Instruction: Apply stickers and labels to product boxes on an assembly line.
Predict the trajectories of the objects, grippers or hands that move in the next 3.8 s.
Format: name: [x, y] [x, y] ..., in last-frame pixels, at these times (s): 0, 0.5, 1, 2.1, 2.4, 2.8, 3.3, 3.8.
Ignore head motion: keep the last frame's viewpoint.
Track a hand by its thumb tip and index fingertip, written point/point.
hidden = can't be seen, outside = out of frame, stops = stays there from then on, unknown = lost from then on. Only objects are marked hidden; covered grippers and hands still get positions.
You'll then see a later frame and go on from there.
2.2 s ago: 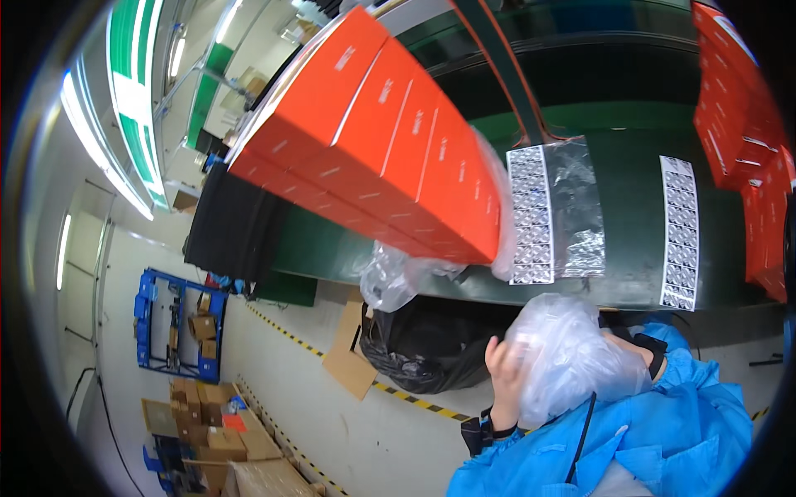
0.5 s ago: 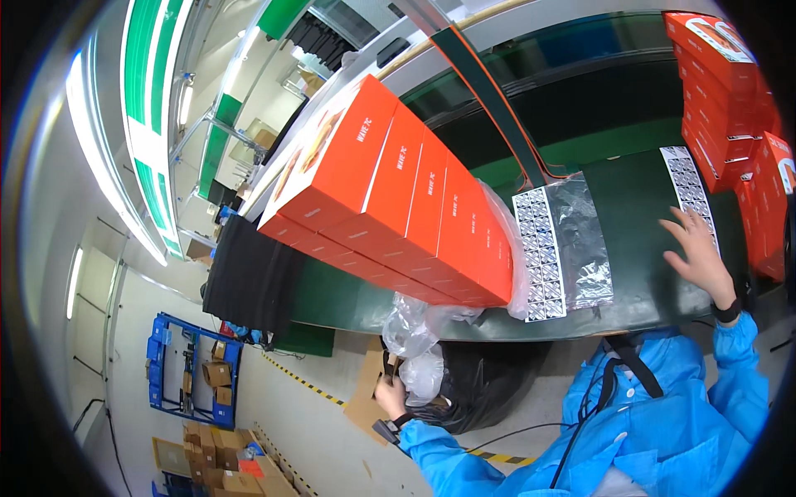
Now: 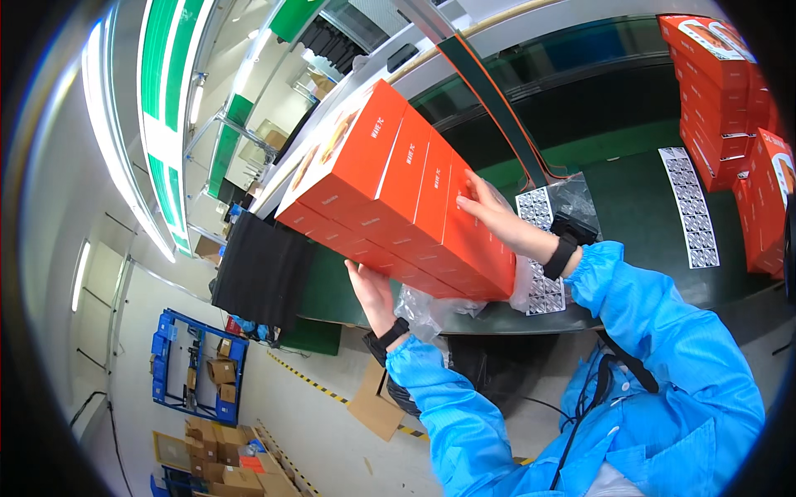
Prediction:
sheet of triangular stickers: [690, 206] [690, 206] [690, 206] [684, 214] [689, 263] [683, 299] [679, 310] [649, 343]
pair of orange phone boxes: [342, 162] [336, 167] [349, 106] [643, 177] stops
pair of orange phone boxes: [388, 189] [385, 197] [416, 170] [655, 250] stops
pair of orange phone boxes: [422, 209] [422, 216] [458, 212] hidden hidden hidden hidden hidden
stack of orange phone boxes: [444, 230] [450, 237] [481, 251] [642, 268] stops
left hand: [343, 262]/[366, 243] [353, 247]/[376, 230] [362, 229]/[392, 205] [565, 319]/[564, 306] [652, 337]/[655, 339] [689, 331]/[688, 321] [684, 340]/[676, 318] [675, 337]/[665, 319]

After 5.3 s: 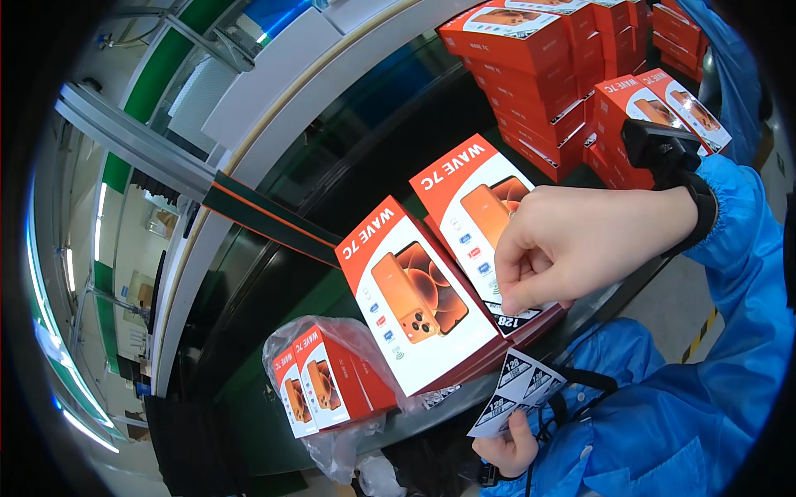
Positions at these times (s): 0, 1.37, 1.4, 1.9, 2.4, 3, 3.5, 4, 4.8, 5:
sheet of triangular stickers: [520, 389] [516, 408] [517, 410] [478, 455] [435, 433] [431, 433] [421, 458] [497, 376] [685, 219] [645, 251]
pair of orange phone boxes: [450, 261] [450, 261] [450, 261] [450, 261] [450, 261] [450, 261] [450, 261] [473, 246] [670, 96] [662, 95]
triangular 128 sticker: [511, 318] [508, 314] [508, 314] [508, 314] hidden hidden hidden hidden [731, 118] [723, 118]
triangular 128 sticker: hidden hidden hidden [494, 449] [438, 414] [426, 377] [426, 368] [578, 270] [698, 143] [697, 138]
left hand: [514, 411]/[503, 396] [503, 455]/[478, 429] [504, 453]/[482, 431] [505, 453]/[482, 432] [463, 439]/[421, 441] [457, 447]/[408, 448] [432, 492]/[390, 459] [396, 413]/[402, 354] [678, 229]/[668, 201] [654, 294]/[633, 275]
right hand: [518, 304]/[527, 299] [547, 391]/[575, 358] [545, 386]/[566, 362] [526, 460]/[514, 447] [448, 422]/[450, 399] [415, 368]/[434, 360] [452, 359]/[463, 314] [579, 287]/[563, 190] [741, 155]/[724, 130] [686, 271]/[680, 258]

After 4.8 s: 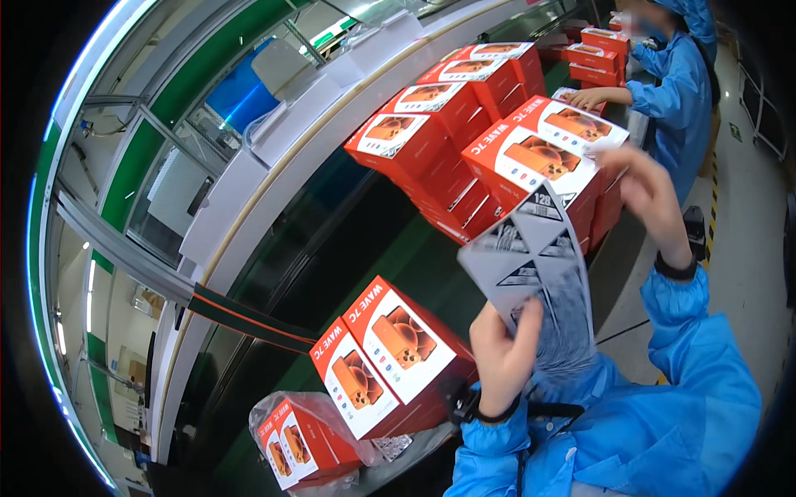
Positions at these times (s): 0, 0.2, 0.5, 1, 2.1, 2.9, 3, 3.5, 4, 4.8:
sheet of triangular stickers: [541, 286] [488, 328] [410, 402] [386, 429] [364, 454] [352, 460] [364, 480] [354, 488] [355, 484] [387, 450]
pair of orange phone boxes: [550, 149] [533, 160] stops
triangular 128 sticker: hidden hidden [452, 396] [423, 416] [414, 395] stops
triangular 128 sticker: hidden hidden hidden hidden hidden [373, 463] [374, 471] [368, 476] [365, 432] hidden
left hand: [531, 298]/[521, 273] [502, 361]/[478, 349] [453, 415]/[400, 408] [414, 439]/[391, 437] [380, 470]/[346, 468] [388, 481]/[373, 466] [388, 483]/[374, 467] [404, 471]/[386, 469] [378, 481]/[356, 488] [347, 467]/[340, 434]
right hand: [616, 192]/[598, 170] [536, 336]/[534, 325] [470, 404]/[465, 391] [442, 429]/[440, 416] [414, 386]/[423, 376] [400, 467]/[383, 456] [398, 475]/[381, 462] [384, 477]/[378, 470] [363, 424]/[377, 422] [419, 361]/[406, 314]

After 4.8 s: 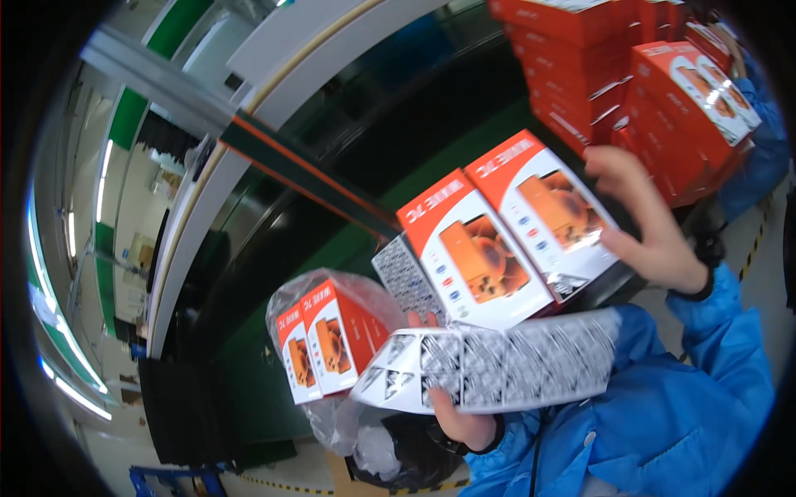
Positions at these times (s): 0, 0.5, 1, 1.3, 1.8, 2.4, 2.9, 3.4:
sheet of triangular stickers: [488, 367] [694, 240] [681, 140] [519, 118] hidden hidden hidden [534, 125]
pair of orange phone boxes: [696, 91] [696, 91] [696, 91] [696, 91] [681, 110] hidden hidden hidden
pair of orange phone boxes: [510, 234] [726, 83] [703, 52] [714, 65] [664, 85] [672, 91] [673, 94] [631, 93]
stack of orange phone boxes: [678, 149] [678, 149] [678, 149] [678, 149] [656, 182] [659, 191] [663, 200] [639, 197]
triangular 128 sticker: hidden hidden [680, 89] [715, 104] [696, 128] [719, 123] [710, 134] [632, 157]
left hand: [429, 389]/[417, 337] [674, 276]/[649, 229] [638, 132]/[617, 79] [520, 122]/[512, 104] [535, 109]/[541, 99] [558, 134]/[562, 124] [580, 114]/[585, 108] [550, 115]/[556, 102]

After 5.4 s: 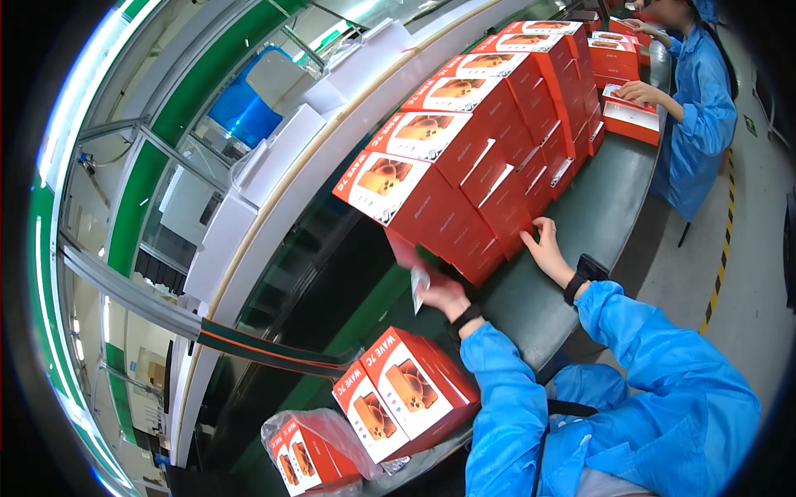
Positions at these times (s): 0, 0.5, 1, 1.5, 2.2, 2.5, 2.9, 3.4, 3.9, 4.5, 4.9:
sheet of triangular stickers: [419, 286] [343, 216] [329, 209] [443, 341] [385, 429] [384, 461] [386, 455] [365, 464] [362, 464] [369, 445] [359, 466]
triangular 128 sticker: hidden hidden hidden hidden [429, 445] [419, 454] [413, 449] [417, 426] [415, 429] [410, 429] [406, 429]
triangular 128 sticker: hidden hidden hidden hidden hidden hidden hidden hidden hidden [405, 450] [391, 472]
left hand: [417, 271]/[419, 253] [345, 211]/[356, 190] [321, 230]/[301, 216] [452, 388]/[432, 387] [438, 457]/[409, 448] [439, 461]/[424, 455] [431, 461]/[414, 454] [390, 476]/[374, 470] [389, 478]/[374, 473] [400, 486]/[389, 477] [398, 485]/[395, 475]
right hand: [525, 233]/[536, 221] [528, 235]/[535, 225] [520, 246]/[523, 234] [539, 262]/[534, 251] [448, 444]/[446, 437] [441, 458]/[433, 449] [437, 453]/[433, 445] [424, 421]/[431, 416] [422, 423]/[431, 418] [404, 456]/[416, 434] [402, 482]/[391, 473]

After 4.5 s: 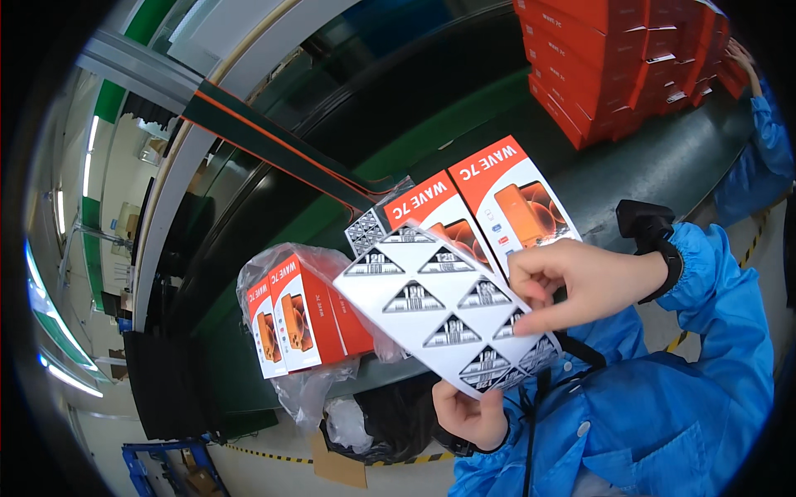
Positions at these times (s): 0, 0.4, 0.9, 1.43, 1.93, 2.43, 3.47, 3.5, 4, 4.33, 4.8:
sheet of triangular stickers: [448, 311] [420, 348] [438, 390] [376, 401] [369, 402] [368, 413] [606, 259] [603, 258] [491, 314] [473, 340] [465, 319]
pair of orange phone boxes: [485, 220] [485, 220] [485, 220] [485, 220] [485, 220] [485, 220] [628, 201] stops
triangular 128 sticker: [526, 291] [527, 289] [527, 289] hidden hidden hidden [664, 237] [664, 237] [675, 240] hidden hidden
triangular 128 sticker: [511, 327] [478, 362] [474, 381] [454, 347] [457, 327] [454, 320] hidden hidden [624, 260] stops
left hand: [486, 388]/[458, 371] [475, 385]/[465, 368] [477, 388]/[468, 381] [409, 402]/[390, 401] [398, 401]/[386, 400] [393, 416]/[367, 412] [614, 279]/[605, 257] [613, 286]/[603, 267] [537, 344]/[491, 326] [525, 343]/[478, 326] [520, 338]/[498, 333]
right hand: [520, 336]/[547, 298] [505, 382]/[498, 366] [503, 395]/[497, 377] [467, 354]/[473, 339] [457, 320]/[465, 319] [466, 316]/[467, 289] [665, 214]/[665, 196] [662, 220]/[662, 202] [559, 331]/[559, 315] [545, 338]/[539, 322] [535, 330]/[537, 313]

